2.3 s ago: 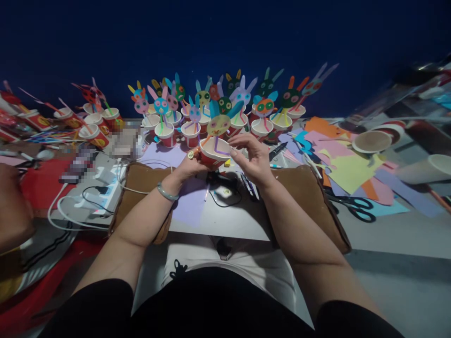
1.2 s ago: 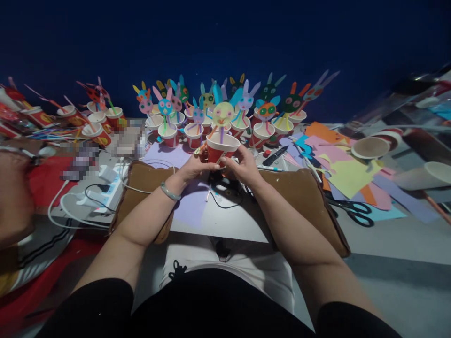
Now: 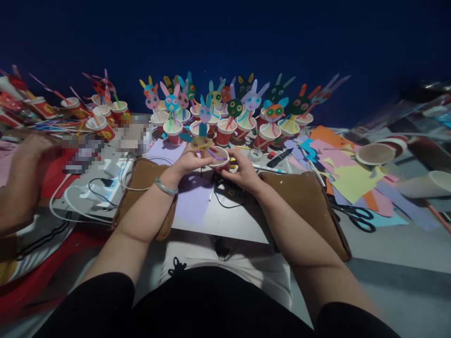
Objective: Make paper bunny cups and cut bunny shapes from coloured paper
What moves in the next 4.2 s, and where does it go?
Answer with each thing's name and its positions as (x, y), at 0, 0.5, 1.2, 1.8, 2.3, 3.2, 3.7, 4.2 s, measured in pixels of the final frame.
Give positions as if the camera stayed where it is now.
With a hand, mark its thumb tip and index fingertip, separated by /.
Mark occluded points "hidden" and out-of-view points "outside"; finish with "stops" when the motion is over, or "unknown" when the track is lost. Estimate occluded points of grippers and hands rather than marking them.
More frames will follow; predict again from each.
right hand: (219, 171)/(218, 154) (217, 170)/(216, 151) (218, 165)/(217, 154) (218, 166)/(217, 155) (222, 161)/(221, 156) (224, 157)/(223, 159) (225, 176)/(230, 175) (231, 192)/(232, 193)

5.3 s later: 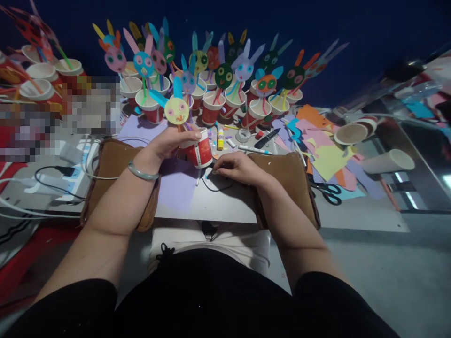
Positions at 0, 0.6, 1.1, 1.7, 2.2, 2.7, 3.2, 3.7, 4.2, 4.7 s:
red paper cup with yellow bunny face and blue ears: (199, 149) (188, 129) (186, 125) (189, 130) (188, 130) (196, 142) (196, 142) (195, 138) (195, 141) (192, 138)
black hot glue gun: (215, 170) (215, 170) (215, 170) (206, 165) (215, 153) (227, 143) (228, 138) (223, 143) (218, 147) (270, 121)
left hand: (203, 135)/(196, 133) (180, 108)/(181, 109) (179, 106)/(182, 107) (183, 110)/(186, 112) (181, 108)/(182, 108) (197, 124)/(192, 127) (197, 122)/(191, 126) (186, 112)/(192, 117) (188, 117)/(194, 122) (183, 114)/(190, 117)
right hand: (215, 171)/(214, 172) (203, 184)/(201, 185) (192, 171)/(190, 168) (223, 166)/(222, 158) (221, 160)/(221, 147) (222, 149)/(231, 161) (229, 142)/(234, 158) unknown

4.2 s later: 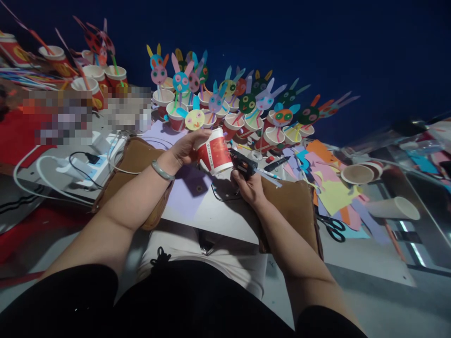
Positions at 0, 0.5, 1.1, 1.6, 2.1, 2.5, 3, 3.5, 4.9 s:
red paper cup with yellow bunny face and blue ears: (214, 153) (213, 150) (211, 175) (201, 174) (208, 172) (217, 157) (217, 159) (218, 164) (219, 165)
black hot glue gun: (243, 163) (290, 150) (286, 165) (316, 164) (319, 164) (307, 161) (289, 165) (266, 173) (252, 173)
left hand: (213, 132)/(217, 136) (210, 128)/(214, 132) (207, 143)/(215, 159) (197, 133)/(207, 157) (208, 134)/(212, 158) (217, 135)/(219, 142) (218, 137)/(219, 143) (222, 145)/(218, 147) (226, 147)/(219, 149)
right hand: (233, 169)/(235, 182) (271, 151)/(264, 165) (234, 174)/(236, 168) (260, 163)/(262, 161) (259, 164)/(259, 163) (264, 161)/(259, 166) (256, 171)/(248, 173) (236, 177)/(241, 181) (236, 178)/(244, 180)

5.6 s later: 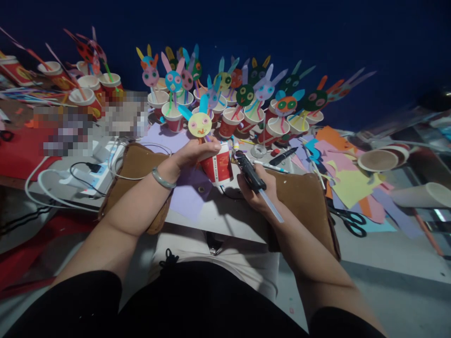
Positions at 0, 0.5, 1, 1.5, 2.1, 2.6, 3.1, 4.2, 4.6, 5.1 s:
red paper cup with yellow bunny face and blue ears: (218, 164) (215, 155) (212, 149) (210, 142) (210, 144) (212, 150) (219, 170) (219, 178) stops
black hot glue gun: (249, 172) (264, 153) (294, 161) (289, 168) stops
small yellow paper paw cutout: (202, 190) (202, 190) (202, 190) (202, 190) hidden hidden (244, 157) (237, 166) stops
left hand: (223, 146)/(217, 148) (214, 137)/(208, 139) (210, 130)/(208, 130) (207, 123)/(208, 124) (207, 121)/(207, 124) (210, 130)/(211, 133) (228, 154)/(220, 154) (233, 165)/(222, 165) stops
right hand: (238, 177)/(246, 178) (253, 166)/(265, 152) (290, 171)/(303, 162) (209, 185)/(207, 183) (204, 187)/(203, 185) (230, 171)/(233, 172) (245, 162)/(259, 149) (235, 168)/(247, 155) (233, 169)/(242, 158) (234, 168)/(246, 154)

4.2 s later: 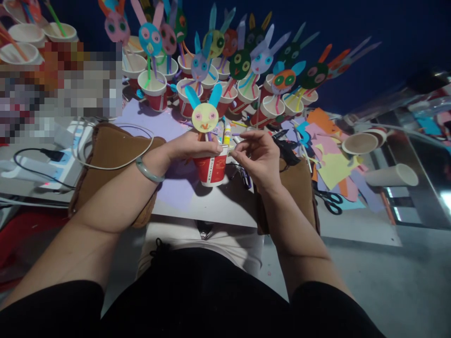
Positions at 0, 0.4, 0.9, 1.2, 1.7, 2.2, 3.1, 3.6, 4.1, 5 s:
red paper cup with yellow bunny face and blue ears: (210, 164) (210, 165) (210, 164) (210, 164) (209, 163) (211, 165) (207, 155) (206, 154) (205, 152) (203, 155)
black hot glue gun: (285, 150) (285, 150) (285, 150) (285, 150) (285, 150) (285, 150) (282, 147) (284, 143) (293, 143) (295, 149)
left hand: (226, 149)/(213, 149) (230, 152)/(212, 151) (226, 151)/(215, 150) (228, 153)/(217, 148) (226, 149)/(213, 149) (226, 152)/(216, 151) (217, 140)/(210, 137) stops
right hand: (228, 153)/(240, 137) (225, 154)/(235, 141) (226, 153)/(240, 136) (227, 151)/(237, 139) (233, 148)/(235, 139) (224, 152)/(231, 155) (284, 146)/(298, 145) (286, 151)/(293, 144) (295, 158)/(301, 151) (293, 157)/(297, 152)

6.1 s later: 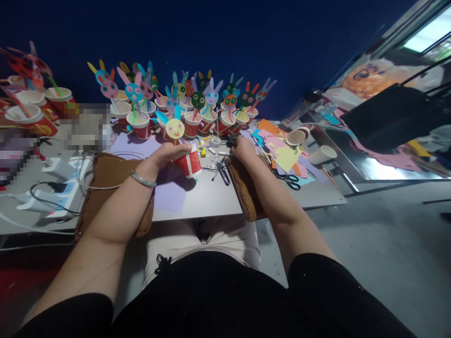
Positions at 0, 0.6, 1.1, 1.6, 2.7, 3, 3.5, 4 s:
red paper cup with yellow bunny face and blue ears: (189, 161) (189, 160) (190, 158) (193, 164) (193, 154) (193, 153) (203, 143) (208, 140)

